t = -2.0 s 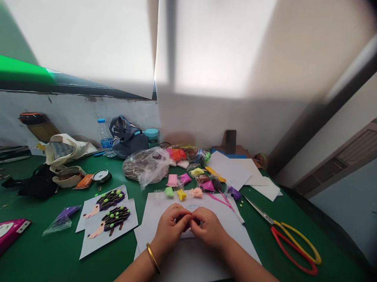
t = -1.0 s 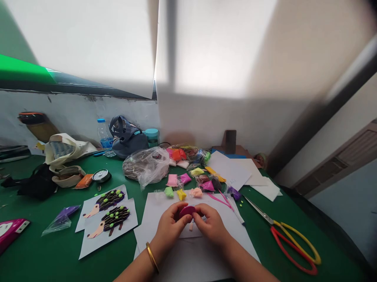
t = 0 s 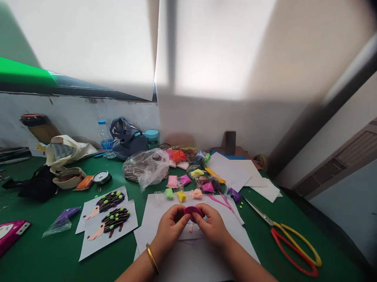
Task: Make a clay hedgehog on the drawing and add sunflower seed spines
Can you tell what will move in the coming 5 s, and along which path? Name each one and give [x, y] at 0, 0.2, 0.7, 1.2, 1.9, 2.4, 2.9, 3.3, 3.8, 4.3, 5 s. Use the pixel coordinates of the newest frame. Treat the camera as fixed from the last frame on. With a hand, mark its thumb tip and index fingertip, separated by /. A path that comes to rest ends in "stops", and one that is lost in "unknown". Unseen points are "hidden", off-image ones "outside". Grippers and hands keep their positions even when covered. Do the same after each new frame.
magenta clay piece: [193, 213] [192, 214] [193, 217] [191, 216] [189, 216] [188, 213] [189, 218] [189, 220] stops
left hand: [190, 214]/[189, 212] [191, 214]/[189, 217] [190, 214]/[188, 217] [188, 211]/[187, 213] [189, 214]/[188, 209] [190, 215]/[188, 212] [191, 216]/[189, 216] [190, 214]/[188, 216] [191, 216]/[189, 215] [191, 215]/[188, 221] [194, 218]/[189, 218]
right hand: [193, 213]/[191, 216] [193, 214]/[192, 217] [192, 215]/[192, 219] [193, 215]/[191, 219] [192, 217]/[191, 223] [191, 218]/[190, 221] [190, 221]/[191, 227] [192, 222]/[189, 227] [191, 224]/[189, 229] stops

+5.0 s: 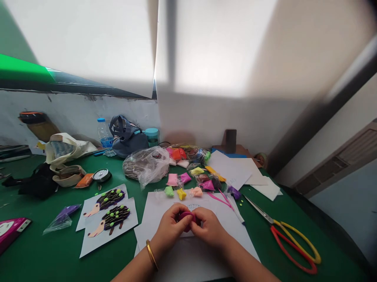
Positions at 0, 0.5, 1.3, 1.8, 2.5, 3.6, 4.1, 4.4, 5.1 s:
magenta clay piece: [187, 219] [191, 212] [194, 213] [193, 215] [194, 219] [191, 221] [190, 213] [190, 209] [191, 209]
right hand: [190, 222]/[188, 228] [194, 213]/[192, 215] [194, 211]/[193, 215] [193, 212]/[193, 215] [193, 212]/[193, 219] [192, 214]/[190, 219] [195, 209]/[193, 213] [194, 211]/[192, 213] [193, 215]/[192, 214]

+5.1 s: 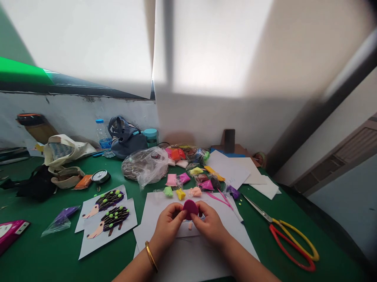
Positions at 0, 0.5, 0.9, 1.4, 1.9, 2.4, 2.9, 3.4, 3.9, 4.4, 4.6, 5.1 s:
magenta clay piece: [190, 209] [195, 211] [194, 213] [190, 219] [189, 220] [190, 220] [190, 218] [188, 217] [189, 221] [187, 219] [187, 218] [188, 212]
left hand: [188, 211]/[186, 212] [192, 215]/[190, 216] [189, 213]/[188, 215] [187, 212]/[188, 215] [189, 213]/[188, 213] [188, 211]/[187, 216] [188, 211]/[188, 209] [187, 212]/[188, 205] [188, 212]/[189, 214] [187, 211]/[186, 213] [187, 211]/[187, 209] [190, 214]/[188, 209]

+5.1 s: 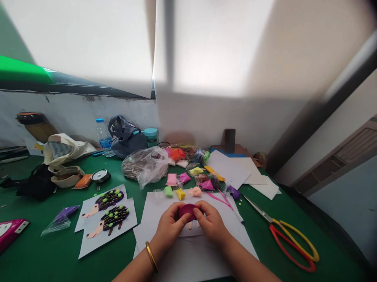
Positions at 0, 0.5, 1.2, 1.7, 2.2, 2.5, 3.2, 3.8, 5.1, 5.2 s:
magenta clay piece: [188, 211] [192, 211] [192, 213] [191, 220] [190, 213] [190, 213] [191, 216] [189, 222] stops
left hand: [190, 213]/[189, 208] [192, 213]/[190, 214] [187, 209]/[188, 212] [190, 212]/[189, 217] [191, 214]/[188, 206] [190, 214]/[187, 206] [187, 210]/[188, 214] stops
right hand: [194, 209]/[192, 215] [195, 207]/[193, 212] [196, 207]/[193, 215] [192, 212]/[192, 219] [196, 207]/[192, 213] [195, 206]/[192, 213] [192, 212]/[192, 217] [191, 216]/[190, 220] stops

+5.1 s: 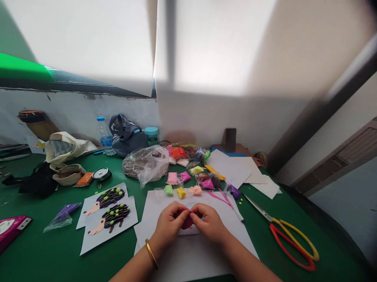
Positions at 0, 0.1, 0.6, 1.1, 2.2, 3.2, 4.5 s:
magenta clay piece: [187, 219] [187, 219] [186, 216] [187, 216] [187, 214] [189, 215] [193, 207]
left hand: [190, 210]/[189, 212] [189, 209]/[188, 214] [187, 208]/[188, 211] [188, 209]/[188, 204] [189, 210]/[186, 208] [188, 209]/[187, 205] [190, 210]/[188, 209]
right hand: [190, 214]/[190, 219] [190, 214]/[189, 217] [189, 213]/[187, 215] [191, 212]/[189, 216] [191, 211]/[190, 215] [193, 210]/[193, 212] [191, 211]/[192, 203]

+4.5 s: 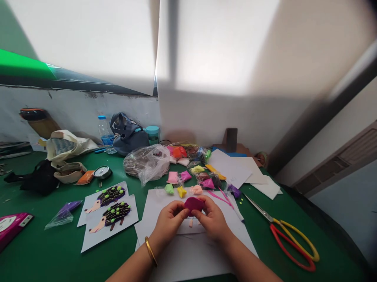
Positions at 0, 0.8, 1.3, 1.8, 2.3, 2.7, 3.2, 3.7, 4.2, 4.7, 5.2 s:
magenta clay piece: [194, 206] [195, 206] [191, 208] [189, 213] [190, 217] [189, 220] [191, 207] [193, 209] [193, 211] stops
left hand: [190, 209]/[189, 208] [189, 207]/[190, 207] [187, 205]/[187, 203] [186, 207]/[185, 204] [186, 209]/[189, 203] [188, 211]/[189, 207] [188, 205]/[185, 200] [189, 206]/[188, 206] [194, 213]/[194, 215] [193, 211]/[193, 215] [190, 211]/[190, 209]
right hand: [192, 210]/[193, 203] [197, 203]/[195, 203] [194, 206]/[195, 208] [190, 211]/[192, 212] [192, 211]/[191, 217] [191, 214]/[189, 219] [195, 205]/[193, 206] [191, 211]/[191, 209] [194, 207]/[195, 212] [195, 206]/[193, 209] [192, 208]/[192, 211]

